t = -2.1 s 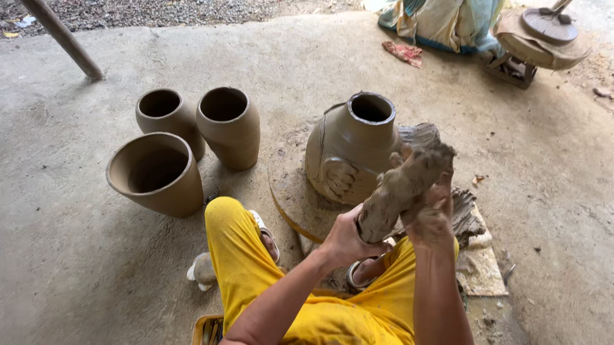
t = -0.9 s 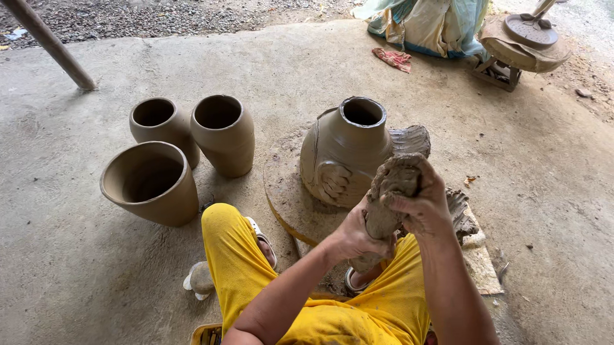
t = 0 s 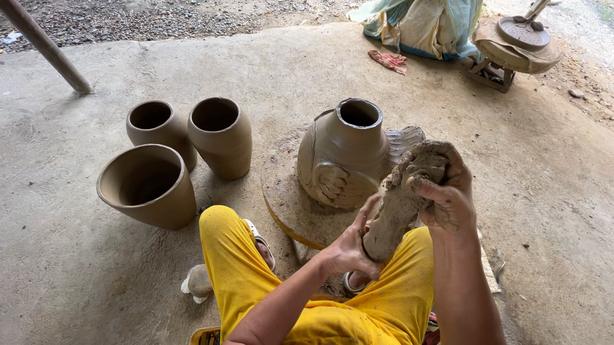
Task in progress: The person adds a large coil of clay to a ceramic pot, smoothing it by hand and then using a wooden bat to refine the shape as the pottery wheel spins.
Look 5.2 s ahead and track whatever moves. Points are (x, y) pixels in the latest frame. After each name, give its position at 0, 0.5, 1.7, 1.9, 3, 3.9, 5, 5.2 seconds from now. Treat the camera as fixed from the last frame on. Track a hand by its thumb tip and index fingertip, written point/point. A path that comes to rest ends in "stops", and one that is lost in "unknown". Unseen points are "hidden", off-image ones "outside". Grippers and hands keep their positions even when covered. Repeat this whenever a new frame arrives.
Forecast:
thick clay coil: (399, 203) (388, 205) (397, 212) (396, 211) (406, 208) (389, 225) (386, 213) (387, 196)
left hand: (385, 279)/(380, 196) (382, 259)/(348, 197) (390, 280)/(381, 200) (390, 278)/(388, 211) (379, 283)/(377, 217) (372, 249)/(391, 235) (404, 243)/(385, 156) (402, 226)/(377, 150)
right hand: (413, 181)/(422, 153) (382, 178)/(406, 136) (403, 190)/(405, 160) (406, 188)/(409, 158) (427, 171)/(436, 153) (397, 201)/(394, 150) (388, 197)/(393, 153) (380, 173)/(388, 133)

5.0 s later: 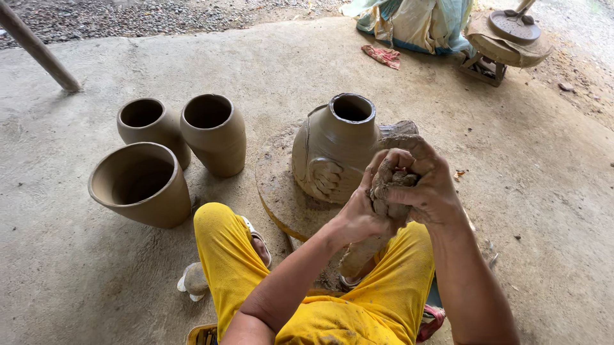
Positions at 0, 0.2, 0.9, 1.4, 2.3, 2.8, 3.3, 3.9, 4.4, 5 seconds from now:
thick clay coil: (382, 209) (383, 192) (389, 141) (396, 123) (450, 105) (433, 126) (429, 130) (430, 124) (429, 114) (434, 105)
left hand: (400, 238)/(380, 152) (398, 222)/(372, 147) (396, 191)/(376, 131) (391, 192)/(376, 122) (376, 188)/(379, 157) (341, 126)/(361, 107) (338, 127)/(367, 95) (345, 143)/(375, 92) (350, 139)/(379, 87) (362, 134)/(389, 90)
right hand: (384, 193)/(388, 149) (376, 170)/(383, 129) (394, 103)/(397, 64) (410, 63)/(412, 26) (492, 55)/(499, 35) (496, 108)/(498, 100) (493, 120)/(494, 115) (490, 105)/(488, 101) (483, 89)/(480, 86) (482, 72)/(478, 71)

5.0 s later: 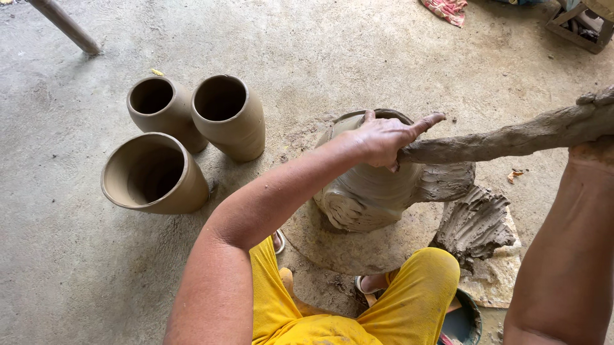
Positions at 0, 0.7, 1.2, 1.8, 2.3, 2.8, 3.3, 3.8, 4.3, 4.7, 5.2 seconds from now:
thick clay coil: (507, 141) (499, 131) (498, 144) (498, 157) (488, 151) (472, 148) (458, 158) (446, 164) (440, 161) (433, 160) (428, 156)
left hand: (393, 169)/(441, 112) (399, 156)/(425, 96) (305, 215)/(289, 203) (386, 167)/(442, 102) (373, 179)/(436, 125) (375, 177)/(432, 125) (372, 177)/(434, 129) (366, 183)/(428, 123) (377, 175)/(432, 124) (380, 178)/(442, 122) (379, 172)/(431, 120)
right hand: (604, 95)/(596, 90) (601, 77)/(590, 74) outside/(611, 89) outside/(606, 125) (594, 102)/(606, 94) (569, 107)/(584, 92) (561, 128)/(574, 111) (546, 139)/(553, 123) (540, 125)/(542, 117) (520, 128)/(524, 118) (504, 122)/(497, 136)

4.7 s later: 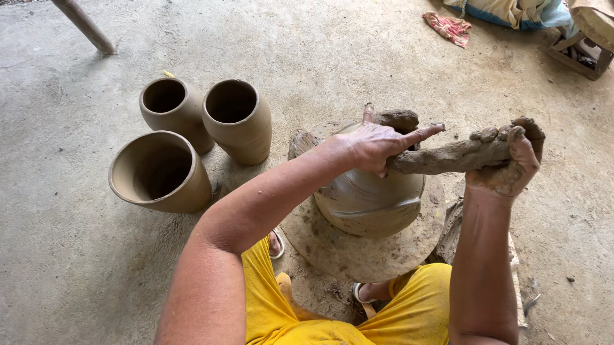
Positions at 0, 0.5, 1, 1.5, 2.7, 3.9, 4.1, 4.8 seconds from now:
thick clay coil: (432, 160) (427, 157) (425, 153) (419, 152) (406, 138) (400, 128) (396, 127) (391, 133)
left hand: (380, 176)/(440, 124) (380, 172)/(430, 122) (390, 171)/(434, 120) (396, 173)/(437, 119) (400, 181)/(425, 110) (383, 177)/(435, 118) (378, 170)/(420, 113) (384, 193)/(431, 113)
right hand: (513, 133)/(516, 123) (498, 128)/(492, 141) (483, 131)/(479, 146) (472, 140)/(467, 143) (417, 166)/(421, 146) (474, 203)/(494, 187) (422, 210)/(444, 205) (407, 225)/(428, 223)

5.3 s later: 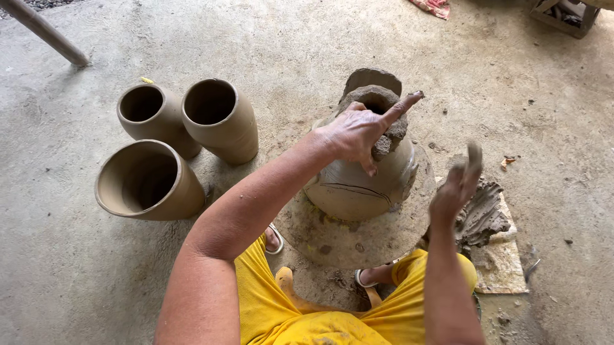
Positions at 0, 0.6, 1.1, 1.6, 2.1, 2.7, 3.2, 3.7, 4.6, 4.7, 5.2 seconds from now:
left hand: (372, 181)/(416, 93) (376, 167)/(408, 87) (380, 170)/(414, 88) (389, 166)/(415, 88) (394, 166)/(416, 86) (348, 80)/(343, 48) (381, 99)/(372, 74) (279, 146)/(252, 138) (320, 244)/(317, 255) (342, 263)/(340, 275) (358, 297)/(352, 284)
right hand: (461, 164)/(471, 145) (423, 92)/(401, 89) (428, 98)/(404, 97) (432, 96)/(409, 92) (435, 96)/(414, 90) (446, 98)/(417, 82) (424, 96)/(404, 93) (424, 128)/(423, 111) (412, 150)/(417, 133) (408, 152)/(415, 135) (411, 157)/(411, 142)

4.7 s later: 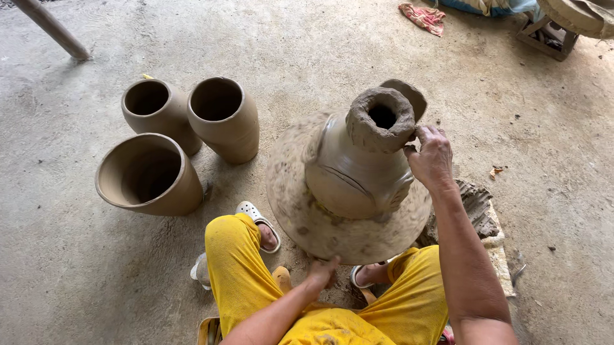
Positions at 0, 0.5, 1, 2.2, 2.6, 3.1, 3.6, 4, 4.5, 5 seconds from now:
thick clay coil: (381, 119) (383, 122) (384, 122) (385, 121) (385, 120) (387, 122) (393, 117) (390, 117) (389, 118) (383, 120)
left hand: (339, 257)/(336, 270) (353, 290)/(347, 279) (353, 289)/(347, 279) (353, 292)/(349, 282) (355, 293)/(351, 283) (312, 214)/(307, 200) (287, 207)/(265, 221) (283, 210)/(256, 220) (273, 191)/(252, 198) (294, 228)/(282, 235)
right hand: (407, 148)/(414, 133) (410, 153)/(410, 139) (407, 154)/(410, 138) (401, 164)/(408, 138) (397, 175)/(402, 164) (433, 145)/(440, 130) (432, 154)/(426, 151) (425, 156)/(433, 137) (413, 158)/(422, 143) (414, 156)/(423, 132)

